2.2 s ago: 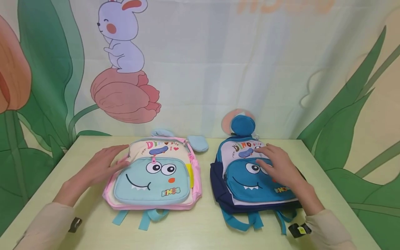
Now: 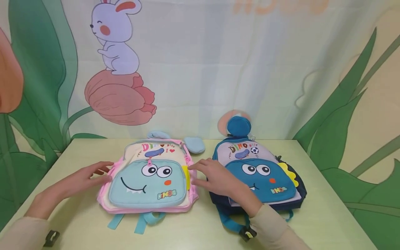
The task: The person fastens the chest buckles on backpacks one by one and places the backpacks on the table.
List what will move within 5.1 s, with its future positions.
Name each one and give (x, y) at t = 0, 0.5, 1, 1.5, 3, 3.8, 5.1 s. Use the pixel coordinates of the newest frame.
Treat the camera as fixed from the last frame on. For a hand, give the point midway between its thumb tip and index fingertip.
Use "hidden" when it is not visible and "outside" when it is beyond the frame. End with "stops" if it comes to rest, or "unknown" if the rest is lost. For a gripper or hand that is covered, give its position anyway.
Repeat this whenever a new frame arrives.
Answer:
pink and mint dinosaur backpack: (150, 178) (150, 178) (150, 178) (149, 178) (147, 169) (143, 161) (143, 156)
left hand: (120, 167) (121, 168) (122, 169) (122, 167) (114, 155) (116, 150) (137, 133)
right hand: (191, 171) (182, 178) (179, 181) (180, 182) (177, 183) (170, 182) (162, 177)

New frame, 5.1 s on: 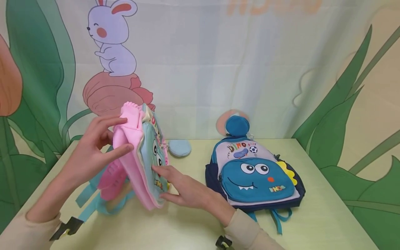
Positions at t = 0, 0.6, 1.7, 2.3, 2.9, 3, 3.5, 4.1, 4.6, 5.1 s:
pink and mint dinosaur backpack: (141, 156) (146, 153) (164, 160) (168, 162) (164, 165) (164, 166) (167, 166) (166, 168) (164, 169) (158, 172)
left hand: (135, 134) (148, 136) (175, 144) (183, 150) (187, 158) (187, 159) (173, 160) (135, 162) (139, 169) (139, 171)
right hand: (160, 178) (155, 179) (189, 145) (190, 148) (192, 154) (192, 154) (198, 157) (202, 166) (202, 169) (198, 174)

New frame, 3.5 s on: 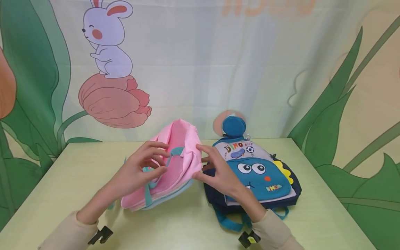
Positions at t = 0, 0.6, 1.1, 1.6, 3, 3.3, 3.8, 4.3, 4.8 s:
pink and mint dinosaur backpack: (164, 167) (163, 169) (161, 170) (155, 173) (153, 175) stops
left hand: (170, 160) (132, 163) (136, 171) (136, 172) (140, 176) stops
right hand: (195, 157) (199, 166) (199, 169) (196, 174) (181, 171) (177, 172) (171, 172) (160, 174) (150, 171)

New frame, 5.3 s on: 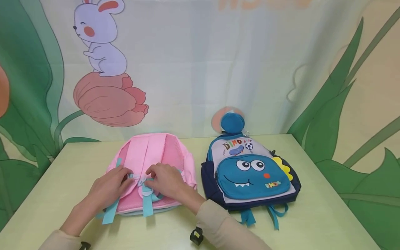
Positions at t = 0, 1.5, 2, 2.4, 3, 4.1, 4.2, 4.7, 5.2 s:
left hand: (138, 174) (138, 174) (137, 176) (137, 176) (137, 174) (146, 170) stops

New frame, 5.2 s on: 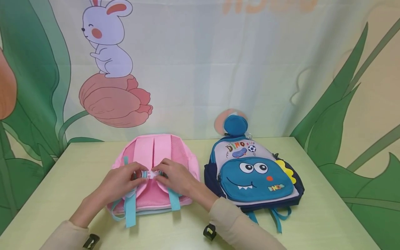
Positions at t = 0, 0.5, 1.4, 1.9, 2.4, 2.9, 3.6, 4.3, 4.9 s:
left hand: (151, 172) (153, 173) (155, 171) (166, 173) (177, 171) (197, 169) (215, 165) (225, 167) (226, 168)
right hand: (158, 170) (157, 170) (167, 167) (178, 165) (189, 161) (205, 154) (227, 148) (250, 148) (262, 151)

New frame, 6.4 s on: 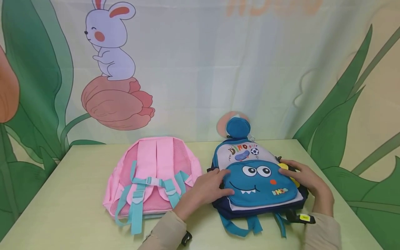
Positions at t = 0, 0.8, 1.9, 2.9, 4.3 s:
blue and navy dinosaur backpack: (256, 178) (259, 176) (261, 172) (262, 167) (271, 166)
left hand: (229, 177) (232, 180) (234, 182) (238, 180) (253, 181)
right hand: (273, 162) (276, 158) (283, 147) (284, 138) (280, 136)

